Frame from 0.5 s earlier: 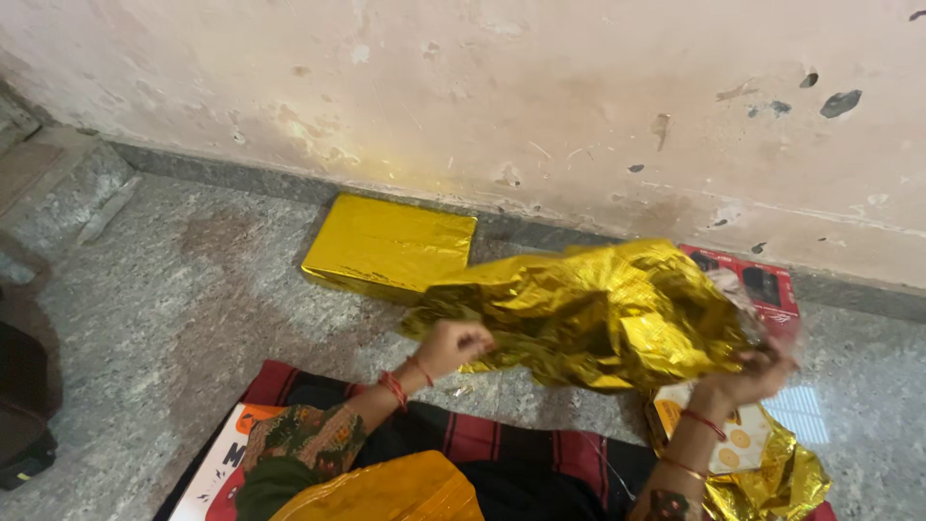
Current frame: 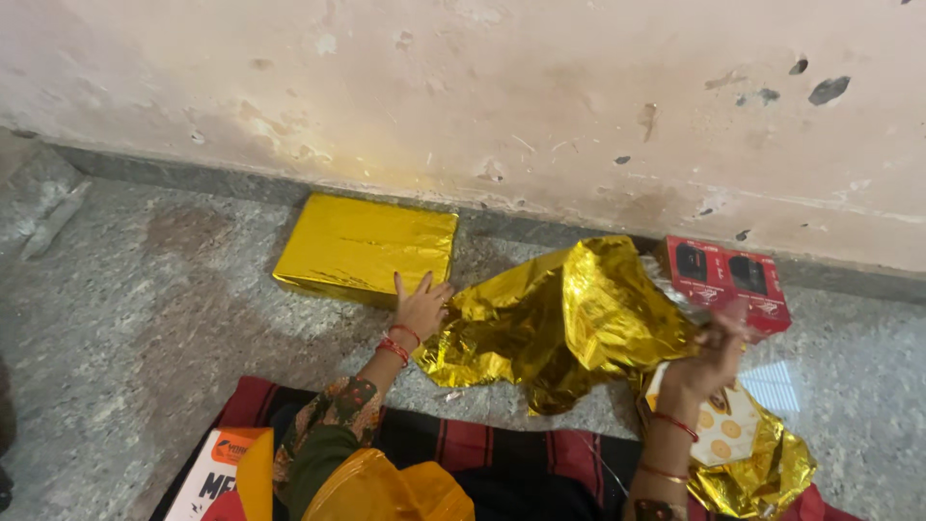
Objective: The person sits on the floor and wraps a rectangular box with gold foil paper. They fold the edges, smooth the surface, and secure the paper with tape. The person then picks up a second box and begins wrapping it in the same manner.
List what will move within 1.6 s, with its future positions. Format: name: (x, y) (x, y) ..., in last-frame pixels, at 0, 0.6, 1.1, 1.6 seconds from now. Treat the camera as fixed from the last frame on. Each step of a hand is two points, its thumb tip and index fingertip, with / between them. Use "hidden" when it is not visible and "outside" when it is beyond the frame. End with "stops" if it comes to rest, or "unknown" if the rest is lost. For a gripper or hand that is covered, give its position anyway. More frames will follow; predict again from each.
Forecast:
gold foil wrapping sheet with silver backing: (561, 324) (528, 341) (550, 267) (489, 321)
left hand: (444, 313)/(450, 292) (429, 301)/(434, 286) (346, 279)/(352, 273) (393, 365)/(409, 339)
right hand: (744, 338)/(718, 324) (715, 325)/(682, 318) (766, 339)/(727, 326) (661, 365)/(622, 347)

